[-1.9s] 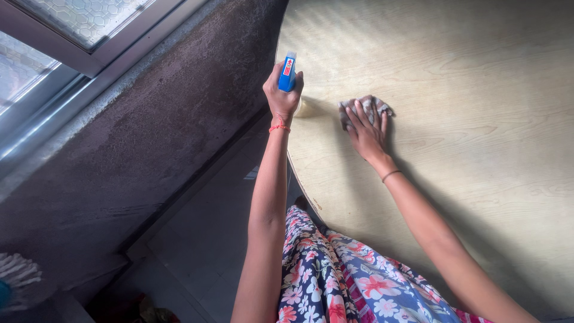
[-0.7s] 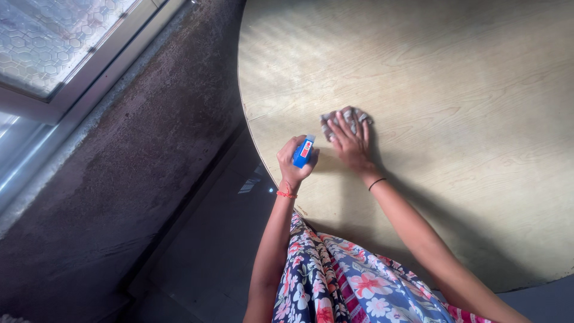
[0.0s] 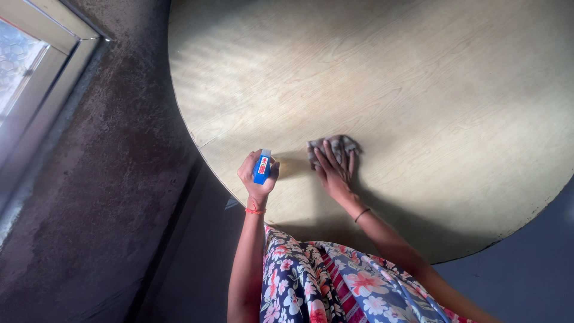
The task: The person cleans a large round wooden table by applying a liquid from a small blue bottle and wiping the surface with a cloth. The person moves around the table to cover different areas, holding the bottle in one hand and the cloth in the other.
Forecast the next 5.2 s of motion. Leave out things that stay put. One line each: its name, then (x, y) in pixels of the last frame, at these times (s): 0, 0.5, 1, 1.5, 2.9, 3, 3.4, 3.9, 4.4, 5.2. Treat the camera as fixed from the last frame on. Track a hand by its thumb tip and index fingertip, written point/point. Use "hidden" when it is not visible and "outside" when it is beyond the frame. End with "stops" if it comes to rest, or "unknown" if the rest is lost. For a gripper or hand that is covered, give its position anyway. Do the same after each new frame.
blue-topped spray bottle: (262, 170) (274, 163) (273, 162) (274, 160) (253, 187) (252, 190) (230, 191) (186, 186) (150, 180) (136, 164)
brown and white striped cloth: (334, 151) (403, 106) (369, 129) (450, 143) (305, 177) (300, 157) (326, 157) (240, 130) (254, 157) (237, 140)
left hand: (276, 161)/(268, 153) (289, 157)/(281, 149) (287, 158)/(280, 148) (287, 155)/(280, 144) (261, 176)/(252, 172) (259, 178)/(249, 174) (237, 178)/(224, 173) (195, 174)/(185, 167) (160, 167)/(153, 161) (145, 153)/(139, 145)
right hand: (318, 166)/(317, 149) (384, 118)/(392, 99) (353, 144)/(355, 125) (428, 148)/(442, 134) (302, 199)/(289, 185) (298, 175)/(285, 162) (312, 177)/(309, 159) (236, 149)/(226, 136) (242, 177)/(237, 159) (225, 160)/(221, 142)

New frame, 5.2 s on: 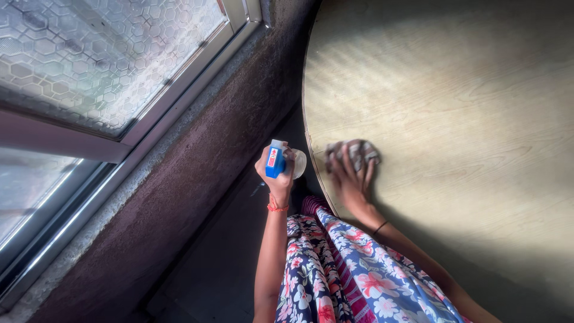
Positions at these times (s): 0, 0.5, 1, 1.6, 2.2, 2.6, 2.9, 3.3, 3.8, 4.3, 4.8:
blue-topped spray bottle: (277, 161) (263, 137) (266, 115) (265, 85) (259, 104) (265, 96) (256, 107) (246, 135) (239, 140) (236, 135) (257, 147)
brown and white striped cloth: (352, 155) (301, 94) (304, 101) (311, 47) (310, 99) (336, 35) (324, 30) (311, 124) (319, 114) (327, 34) (323, 150)
left hand: (289, 153)/(285, 144) (278, 128)/(271, 117) (281, 108)/(274, 95) (281, 79)/(277, 70) (274, 98)/(270, 86) (279, 90)/(276, 77) (269, 102)/(266, 90) (259, 133)/(256, 119) (253, 138)/(249, 123) (253, 130)/(243, 117) (272, 148)/(267, 136)
right hand: (334, 172)/(333, 153) (295, 124)/(302, 120) (293, 132)/(301, 128) (300, 73)/(302, 68) (304, 125)/(298, 109) (314, 55)/(319, 36) (310, 51)/(310, 40) (303, 151)/(305, 144) (307, 134)/(301, 115) (313, 55)/(310, 28) (318, 175)/(312, 154)

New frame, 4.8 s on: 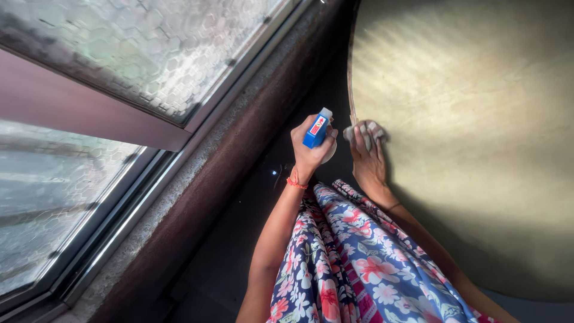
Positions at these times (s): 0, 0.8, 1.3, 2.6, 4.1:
blue-topped spray bottle: (317, 132) (298, 163) (314, 210) (319, 204) (352, 220)
brown and white striped cloth: (364, 134) (360, 109) (390, 168) (370, 109) (401, 186)
left hand: (334, 133)/(329, 120) (316, 159)/(312, 150) (332, 203)/(328, 193) (334, 198)/(328, 189) (372, 217)/(364, 207)
right hand: (358, 159)/(353, 138) (346, 130)/(342, 109) (402, 192)/(386, 177) (343, 114)/(350, 86) (372, 199)/(373, 178)

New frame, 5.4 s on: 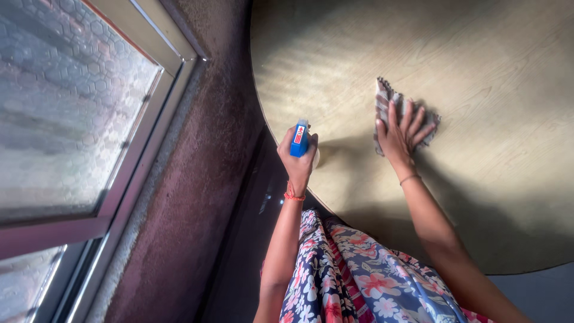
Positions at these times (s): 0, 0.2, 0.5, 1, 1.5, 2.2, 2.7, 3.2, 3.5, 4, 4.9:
blue-topped spray bottle: (300, 141) (295, 129) (300, 133) (324, 120) (330, 111) (329, 109) (332, 108) (333, 102) (334, 98) (334, 106) (330, 104)
brown and white striped cloth: (403, 118) (387, 142) (336, 96) (422, 97) (384, 59) (487, 152) (424, 110) (493, 168) (439, 174) (396, 139) (396, 138)
left hand: (314, 137)/(307, 126) (309, 125)/(301, 114) (315, 128)/(307, 115) (334, 119)/(332, 104) (342, 109)/(339, 95) (343, 108)/(340, 96) (346, 108)/(342, 94) (346, 104)/(342, 89) (345, 103)/(341, 90) (345, 105)/(337, 98) (351, 113)/(335, 105)
right hand: (379, 123)/(391, 104) (364, 151)/(374, 131) (319, 113)/(317, 95) (401, 101)/(418, 86) (362, 75)/(367, 55) (467, 146)/(486, 142) (398, 115)/(414, 97) (473, 163)/(494, 159) (412, 175)/(434, 168) (368, 146)/(386, 127) (370, 145)/(386, 128)

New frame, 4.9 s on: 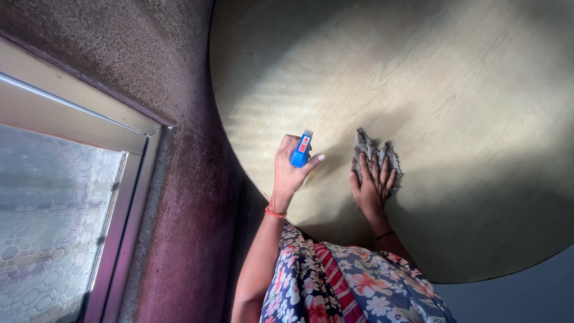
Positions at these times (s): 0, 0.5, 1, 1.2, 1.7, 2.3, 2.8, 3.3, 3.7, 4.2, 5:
blue-topped spray bottle: (301, 152) (290, 153) (256, 142) (263, 156) (272, 162) (279, 156) (277, 156) (275, 153) (273, 154) (275, 148) (224, 136)
brown and white striped cloth: (375, 162) (376, 161) (362, 161) (320, 158) (283, 67) (323, 110) (319, 44) (364, 106) (306, 92) (368, 99) (307, 75)
left hand: (323, 157)/(307, 151) (312, 155)/(296, 157) (278, 138)/(266, 135) (282, 150)/(270, 141) (290, 157)/(278, 145) (295, 153)/(282, 139) (292, 152)/(282, 139) (291, 151)/(280, 137) (290, 150)/(280, 136) (290, 146)/(280, 132) (240, 126)/(234, 119)
right hand: (351, 174)/(363, 154) (351, 173)/(364, 154) (339, 178)/(347, 157) (306, 184)/(304, 167) (279, 90)/(271, 74) (305, 127)/(307, 108) (305, 59)/(305, 41) (345, 118)/(354, 100) (292, 112)/(291, 92) (350, 109)/(357, 92) (295, 90)/(293, 72)

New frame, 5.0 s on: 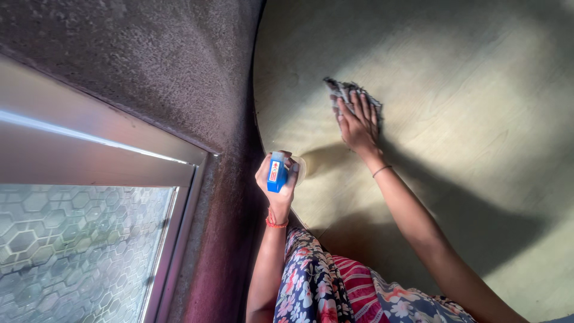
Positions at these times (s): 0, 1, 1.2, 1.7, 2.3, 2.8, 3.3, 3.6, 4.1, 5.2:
blue-topped spray bottle: (278, 173) (272, 132) (291, 115) (293, 81) (293, 41) (290, 6) (255, 20) (269, 17) (269, 16) (294, 20)
brown and white striped cloth: (355, 103) (342, 69) (383, 84) (396, 103) (392, 102) (334, 76) (398, 43) (324, 85) outside outside
left hand: (295, 164)/(290, 156) (296, 132)/(280, 118) (312, 117)/(295, 112) (315, 84)/(301, 88) (315, 41)/(301, 47) (310, 8)/(297, 7) (279, 14)/(269, 8) (294, 11)/(285, 9) (292, 6)/(283, 5) (318, 16)/(302, 5)
right hand: (342, 117)/(341, 99) (327, 84)/(327, 65) (366, 94)/(372, 77) (376, 114)/(385, 97) (370, 117)/(379, 100) (323, 98)/(320, 80) (382, 58)/(390, 43) (308, 104)/(309, 86) (347, 1)/outside outside

